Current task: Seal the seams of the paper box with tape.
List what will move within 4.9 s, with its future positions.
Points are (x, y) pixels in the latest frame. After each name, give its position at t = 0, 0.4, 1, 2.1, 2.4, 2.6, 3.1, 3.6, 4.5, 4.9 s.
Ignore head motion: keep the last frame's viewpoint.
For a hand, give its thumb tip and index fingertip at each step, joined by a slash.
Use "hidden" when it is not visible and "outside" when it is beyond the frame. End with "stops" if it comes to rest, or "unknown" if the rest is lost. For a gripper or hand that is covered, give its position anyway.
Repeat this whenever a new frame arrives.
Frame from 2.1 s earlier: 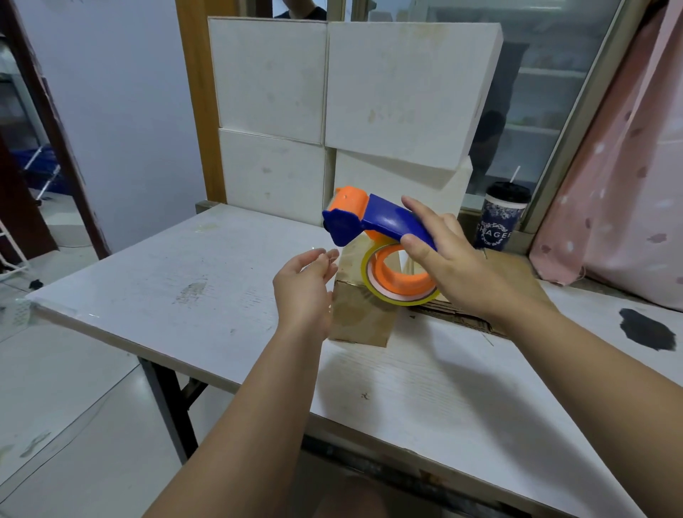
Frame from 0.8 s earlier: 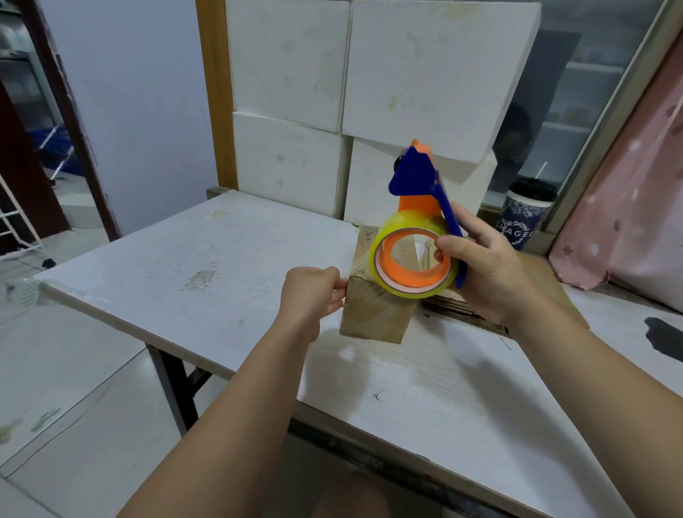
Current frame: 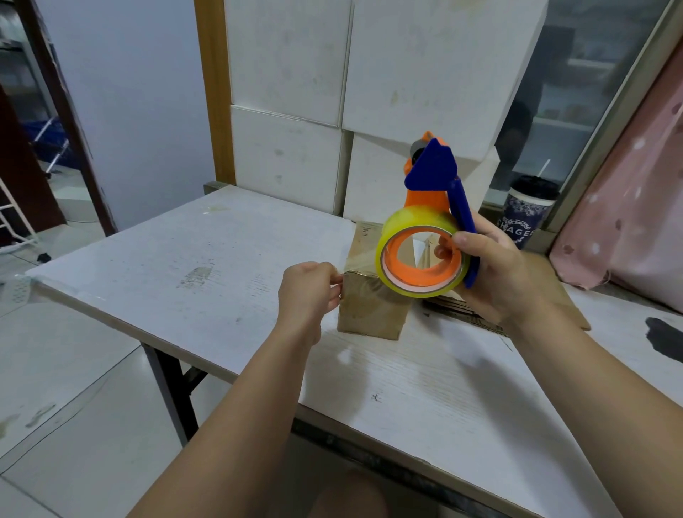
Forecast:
blue and orange tape dispenser with yellow tape roll: (427, 220) (426, 226) (416, 225) (415, 238) (442, 249) (457, 262) (462, 274) (460, 281) (459, 282) (479, 303)
small brown cardboard box with taped seams: (375, 286) (375, 286) (375, 286) (375, 286) (375, 286) (375, 286) (375, 286) (375, 286) (384, 275) (386, 274)
left hand: (329, 278)/(339, 278) (332, 277)/(336, 288) (329, 266)/(346, 255) (354, 294)/(356, 266) (353, 292)/(356, 265) (343, 298)/(355, 265) (347, 298)/(355, 267) (346, 297)/(355, 271) (411, 277)/(397, 265) (410, 277)/(397, 266)
right hand: (447, 240)/(430, 202) (446, 247)/(433, 200) (431, 238)/(426, 192) (428, 251)/(410, 191) (449, 255)/(428, 199) (463, 271)/(445, 217) (474, 294)/(464, 239) (467, 304)/(466, 251) (471, 307)/(468, 251) (487, 320)/(484, 262)

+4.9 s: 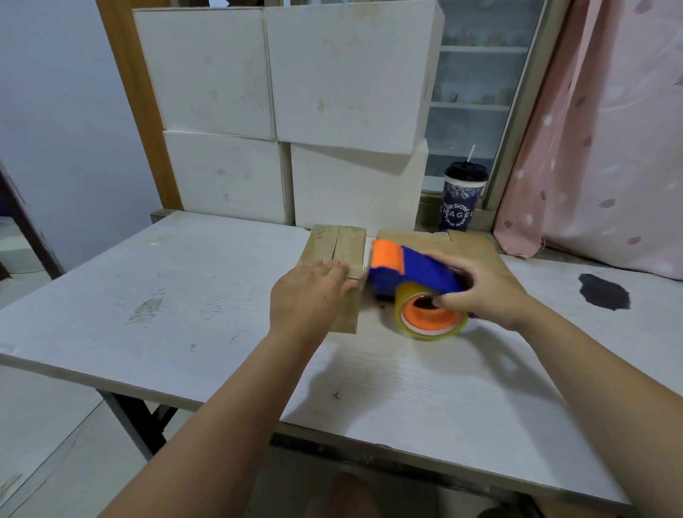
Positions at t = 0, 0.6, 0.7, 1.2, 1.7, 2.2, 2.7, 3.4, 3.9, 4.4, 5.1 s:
blue and orange tape dispenser with yellow tape roll: (419, 288) (442, 292) (451, 294) (451, 286) (437, 270) (435, 272) (444, 327) (446, 345) (461, 328) (468, 333) (467, 336)
left hand: (353, 275)/(341, 266) (358, 286)/(340, 276) (357, 286)/(340, 275) (360, 302)/(347, 264) (371, 303)/(360, 267) (379, 310)/(365, 285) (384, 327)/(358, 308) (377, 304)/(362, 294) (372, 292)/(363, 259) (356, 288)/(364, 262) (343, 282)/(358, 260)
right hand: (429, 303)/(418, 250) (448, 305)/(430, 254) (448, 306)/(432, 251) (432, 283)/(412, 244) (401, 256)/(391, 238) (398, 256)/(408, 255) (430, 294)/(442, 319) (432, 313)/(417, 337) (465, 299)/(449, 319) (464, 295)/(452, 313) (411, 273)/(398, 275)

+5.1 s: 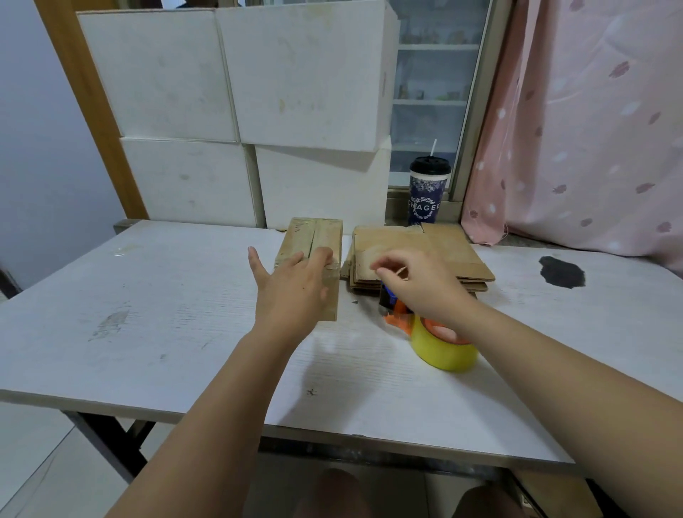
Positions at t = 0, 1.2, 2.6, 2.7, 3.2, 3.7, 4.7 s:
left hand: (313, 280)/(326, 257) (281, 269)/(293, 253) (282, 287)/(282, 268) (282, 285)/(282, 269) (290, 250)/(308, 253) (291, 274)/(301, 252) (294, 274)/(294, 259)
right hand: (378, 266)/(366, 269) (354, 271)/(334, 253) (320, 282)/(322, 262) (320, 282)/(324, 262) (312, 260)/(310, 260) (317, 275)/(315, 253) (326, 268)/(318, 254)

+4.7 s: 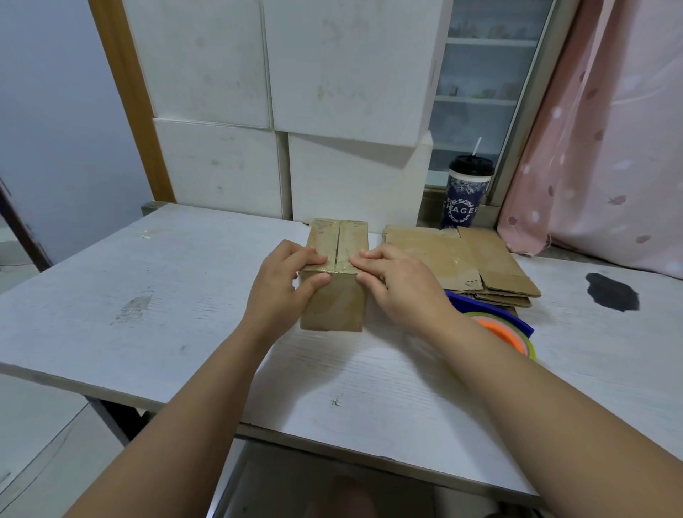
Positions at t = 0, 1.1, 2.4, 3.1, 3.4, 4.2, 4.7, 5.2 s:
small brown cardboard box with taped seams: (334, 276) (335, 273) (275, 265) (289, 309) (289, 320) (307, 313) (308, 308) (298, 246)
left hand: (324, 273)/(324, 257) (304, 296)/(299, 291) (257, 270)/(278, 259) (202, 268)/(234, 258) (202, 244)/(252, 265) (267, 290)/(293, 288) (273, 282)/(271, 260) (281, 260)/(259, 242)
right hand: (359, 269)/(350, 253) (355, 270)/(349, 253) (295, 306)/(353, 218) (319, 338)/(324, 285) (330, 352)/(312, 285) (342, 337)/(360, 255) (345, 331)/(366, 249) (329, 259)/(367, 216)

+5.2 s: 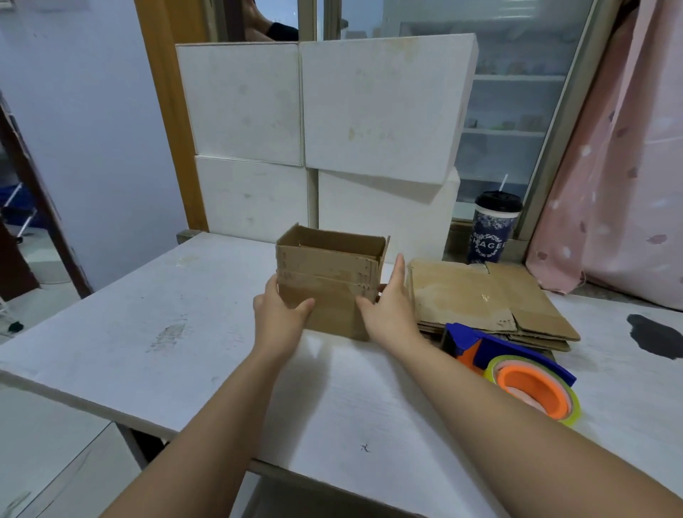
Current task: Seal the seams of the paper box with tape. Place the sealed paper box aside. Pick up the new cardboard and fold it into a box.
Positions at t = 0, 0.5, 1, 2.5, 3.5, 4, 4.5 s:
small brown cardboard box with taped seams: (330, 282) (324, 237) (326, 229) stops
brown foldable cardboard box blank: (489, 298) (489, 298) (489, 298) (486, 241) (350, 339) (378, 344) (368, 342)
left hand: (310, 294)/(289, 275) (315, 260)/(290, 248) (311, 257)/(314, 254) (433, 258)/(416, 252) (280, 300)/(292, 271) (331, 289)/(337, 270) (307, 278)/(328, 279)
right hand: (358, 294)/(397, 252) (342, 268)/(358, 257) (340, 273)/(367, 249) (561, 274)/(563, 261) (390, 374)/(420, 267) (431, 309)/(412, 308) (416, 296)/(412, 296)

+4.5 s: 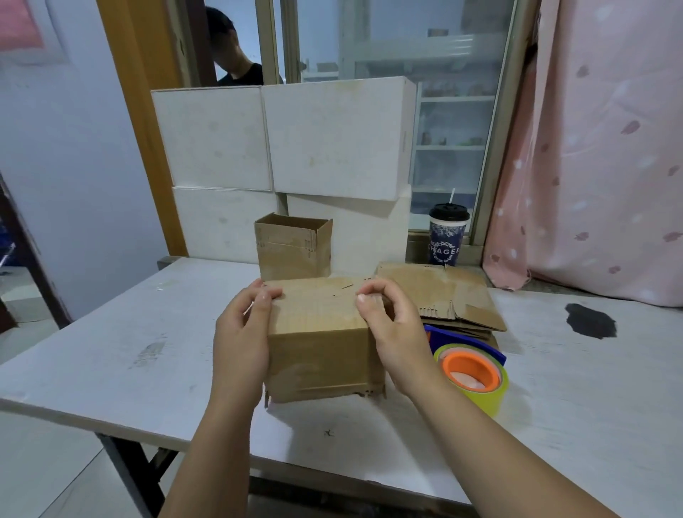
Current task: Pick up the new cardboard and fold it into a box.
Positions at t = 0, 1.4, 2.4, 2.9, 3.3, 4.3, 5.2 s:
blue and orange tape dispenser with yellow tape roll: (463, 367) (463, 367) (463, 367) (463, 367) (463, 367) (463, 367) (443, 335)
brown foldable cardboard box blank: (321, 336) (305, 346) (307, 355) (314, 351) (313, 350) (314, 357) (314, 358)
left hand: (265, 285)/(284, 285) (237, 342)/(273, 341) (262, 313)/(265, 334) (266, 322)/(283, 323) (282, 323)/(297, 315) (328, 335)/(328, 330) (325, 336)/(328, 334)
right hand: (356, 294)/(352, 294) (329, 356)/(366, 285) (337, 279)/(338, 310) (364, 277)/(352, 257) (346, 311)/(345, 293) (410, 309)/(404, 305) (447, 345)/(435, 351)

